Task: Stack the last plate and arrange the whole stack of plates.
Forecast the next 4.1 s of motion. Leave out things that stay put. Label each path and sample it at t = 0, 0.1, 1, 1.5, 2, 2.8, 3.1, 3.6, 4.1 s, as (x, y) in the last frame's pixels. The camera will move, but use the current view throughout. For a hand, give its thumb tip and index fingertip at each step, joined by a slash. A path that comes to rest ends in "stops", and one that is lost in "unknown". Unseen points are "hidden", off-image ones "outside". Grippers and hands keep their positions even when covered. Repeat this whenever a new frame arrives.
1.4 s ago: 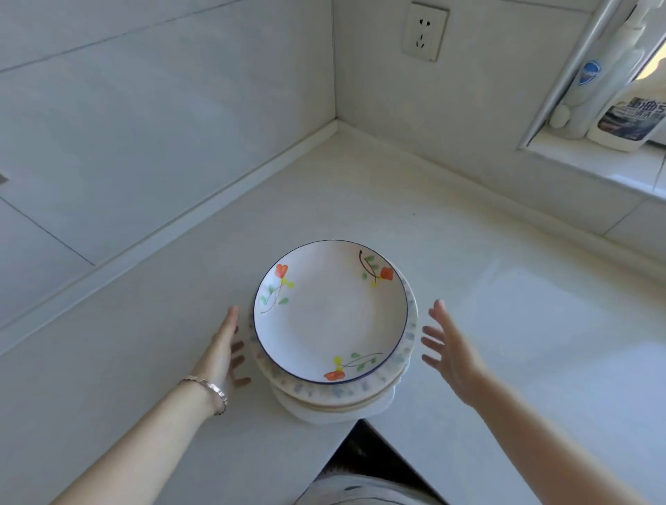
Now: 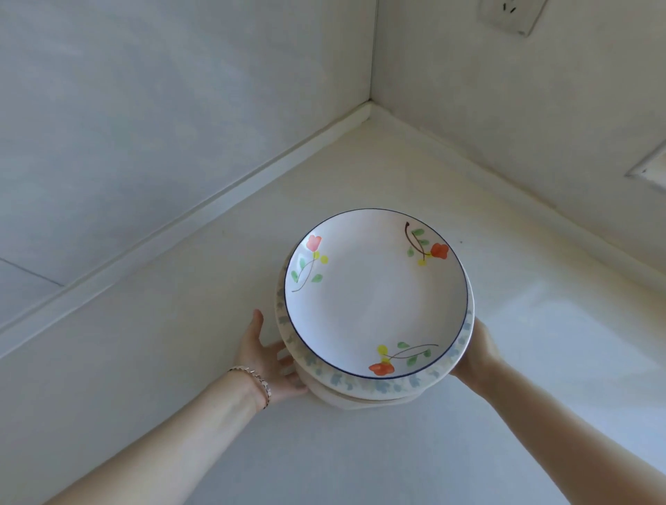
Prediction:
stack of plates: (376, 308) (379, 286) (384, 223) (384, 188) (384, 156) (379, 138) stops
left hand: (263, 308)/(307, 330) (268, 289)/(310, 310) (333, 290)/(333, 282) (342, 253)/(337, 244) (356, 222)/(349, 214) (356, 205)/(346, 197) (353, 202)/(353, 199) (335, 58)/(337, 83) (335, 71)/(333, 97)
right hand: (443, 313)/(432, 320) (443, 288)/(428, 296) (421, 287)/(412, 292) (422, 246)/(416, 250) (423, 195)/(421, 201) (413, 190)/(408, 193) (407, 196)/(405, 195) (432, 68)/(412, 81) (433, 83)/(429, 107)

